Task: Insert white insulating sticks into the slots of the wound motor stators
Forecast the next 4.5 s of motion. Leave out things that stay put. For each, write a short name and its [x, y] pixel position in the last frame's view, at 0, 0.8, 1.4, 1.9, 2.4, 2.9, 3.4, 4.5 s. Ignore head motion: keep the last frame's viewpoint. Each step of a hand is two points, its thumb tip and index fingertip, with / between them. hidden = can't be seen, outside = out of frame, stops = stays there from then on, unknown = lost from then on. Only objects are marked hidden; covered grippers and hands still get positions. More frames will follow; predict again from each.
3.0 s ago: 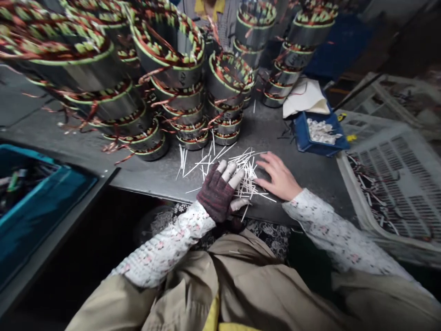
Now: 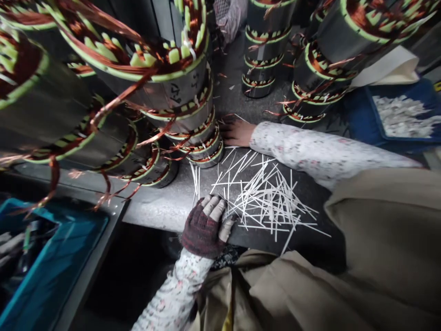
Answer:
pile of white insulating sticks: [269, 198] [267, 202] [277, 204] [268, 210] [268, 210] [268, 210] [268, 210] [261, 188]
tall stack of wound stators: [169, 92] [169, 92] [169, 92] [167, 86] [211, 70] [238, 52] [234, 70] [234, 70]
left hand: [228, 219]/[224, 204] [224, 195]/[195, 173] [258, 210]/[248, 182] [218, 194]/[205, 177] [223, 186]/[200, 155] [226, 158]/[215, 136] unknown
right hand: [223, 144]/[216, 138] [240, 187]/[229, 168] [260, 181]/[251, 168] [176, 184]/[170, 176] [213, 157]/[195, 152] [247, 150]/[235, 145] [298, 174]/[295, 154] [263, 200]/[268, 168]

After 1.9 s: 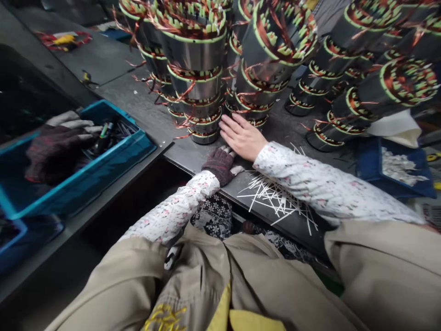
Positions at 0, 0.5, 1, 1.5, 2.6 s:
pile of white insulating sticks: [277, 195] [277, 195] [277, 195] [277, 195] [279, 171]
tall stack of wound stators: [263, 69] [288, 73] [308, 70] [300, 80] [300, 80]
left hand: [241, 167]/[234, 151] [245, 163]/[237, 134] [255, 145]/[253, 126] unknown
right hand: [226, 137]/[215, 135] [254, 135]/[239, 127] [279, 141]/[268, 136] [307, 176]/[308, 164] [273, 185]/[285, 165]

